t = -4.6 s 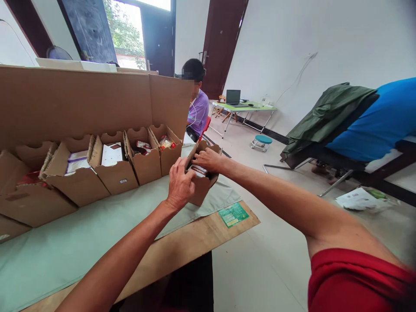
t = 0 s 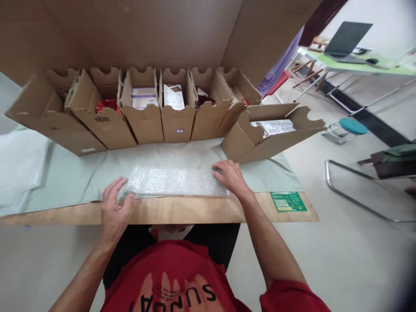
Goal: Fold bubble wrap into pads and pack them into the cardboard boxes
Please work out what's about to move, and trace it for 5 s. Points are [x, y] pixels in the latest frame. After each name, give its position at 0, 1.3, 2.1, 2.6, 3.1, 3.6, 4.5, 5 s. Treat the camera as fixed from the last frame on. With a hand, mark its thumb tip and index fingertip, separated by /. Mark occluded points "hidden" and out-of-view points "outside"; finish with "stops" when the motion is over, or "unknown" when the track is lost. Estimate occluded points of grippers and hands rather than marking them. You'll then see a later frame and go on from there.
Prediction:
clear bubble wrap sheet: [174, 182] [197, 193] [182, 190] [179, 190] [176, 171] [179, 170] [172, 173] [174, 174]
left hand: [132, 192]/[127, 180] [161, 183]/[162, 185] [154, 212]/[158, 195] [133, 178]/[130, 169] [132, 163]/[133, 152] [183, 171]/[182, 158] [141, 175]/[133, 164] [141, 176]/[134, 165]
right hand: [214, 172]/[211, 169] [229, 189]/[222, 184] [222, 201]/[217, 195] [219, 173]/[219, 169] [218, 159]/[214, 150] [187, 159]/[186, 150] [184, 162]/[187, 151] [194, 162]/[198, 152]

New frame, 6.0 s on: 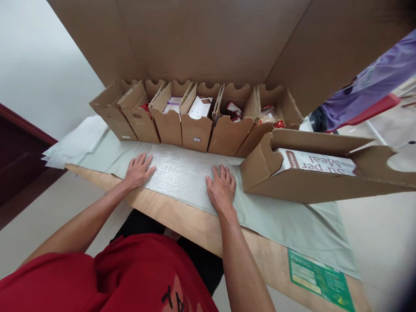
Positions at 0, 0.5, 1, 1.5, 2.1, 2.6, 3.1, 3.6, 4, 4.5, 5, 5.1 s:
clear bubble wrap sheet: [181, 177] [181, 175] [181, 175] [182, 176] [177, 172] [179, 171] [176, 168] [168, 171] [167, 173] [173, 169] [180, 175] [180, 174]
left hand: [153, 167]/[151, 156] [153, 167]/[150, 156] [153, 167]/[151, 157] [184, 169]/[186, 157] [150, 181]/[156, 168] [154, 190]/[160, 177] [149, 183]/[157, 175] [138, 170]/[143, 173] [140, 158]/[141, 161] [142, 162]/[144, 162] stops
right hand: [209, 176]/[214, 167] [209, 176]/[214, 166] [209, 176]/[214, 166] [210, 176]/[214, 167] [199, 195]/[200, 186] [200, 202]/[196, 195] [201, 190]/[197, 190] [195, 203]/[197, 197] [208, 200]/[210, 201] [213, 190]/[218, 190] [218, 186]/[230, 182] [215, 184]/[225, 183]

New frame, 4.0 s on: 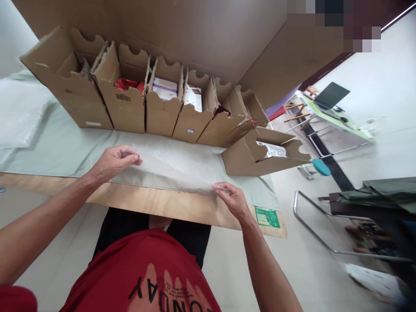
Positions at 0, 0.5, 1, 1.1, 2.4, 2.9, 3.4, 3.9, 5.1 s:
clear bubble wrap sheet: [173, 168] [173, 163] [177, 167] [176, 166] [179, 190] [168, 190] [165, 165] [166, 166] [163, 168]
left hand: [140, 155]/[138, 158] [136, 158]/[133, 157] [133, 159]/[129, 151] [132, 160]/[130, 153] [149, 139]/[157, 134] [148, 205]/[169, 200] [157, 185]/[157, 169] [154, 181]/[156, 169] [150, 194]/[159, 190]
right hand: [215, 188]/[214, 188] [213, 178]/[214, 177] [212, 173]/[218, 168] [209, 172]/[214, 169] [197, 216]/[199, 205] [176, 225]/[174, 215] [172, 172]/[175, 164] [176, 179]/[177, 170] [171, 192]/[162, 186]

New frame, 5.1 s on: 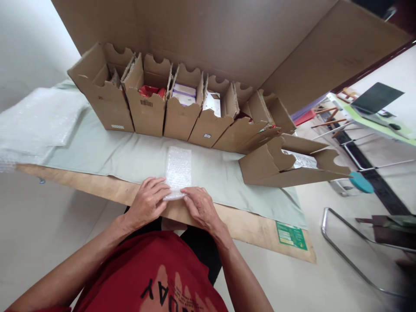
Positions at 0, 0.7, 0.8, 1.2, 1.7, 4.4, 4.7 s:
clear bubble wrap sheet: [178, 173] [176, 171] [176, 172] [177, 179] [176, 185] hidden hidden
left hand: [165, 198]/[173, 195] [166, 185]/[167, 175] [168, 193]/[170, 181] [164, 181]/[166, 172] [167, 188]/[166, 179] [149, 187]/[156, 183] [179, 193]/[186, 190]
right hand: [185, 198]/[177, 192] [180, 194]/[174, 185] [180, 192]/[175, 185] [180, 190]/[178, 180] [179, 187]/[176, 182] unknown

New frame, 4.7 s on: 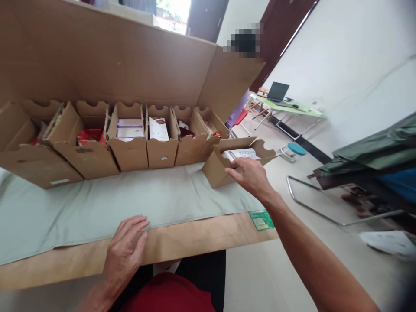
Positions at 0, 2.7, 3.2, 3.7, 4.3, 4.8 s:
cardboard file box with white Super Meal carton: [235, 162] hidden [257, 199] [244, 149] [233, 141] [238, 135]

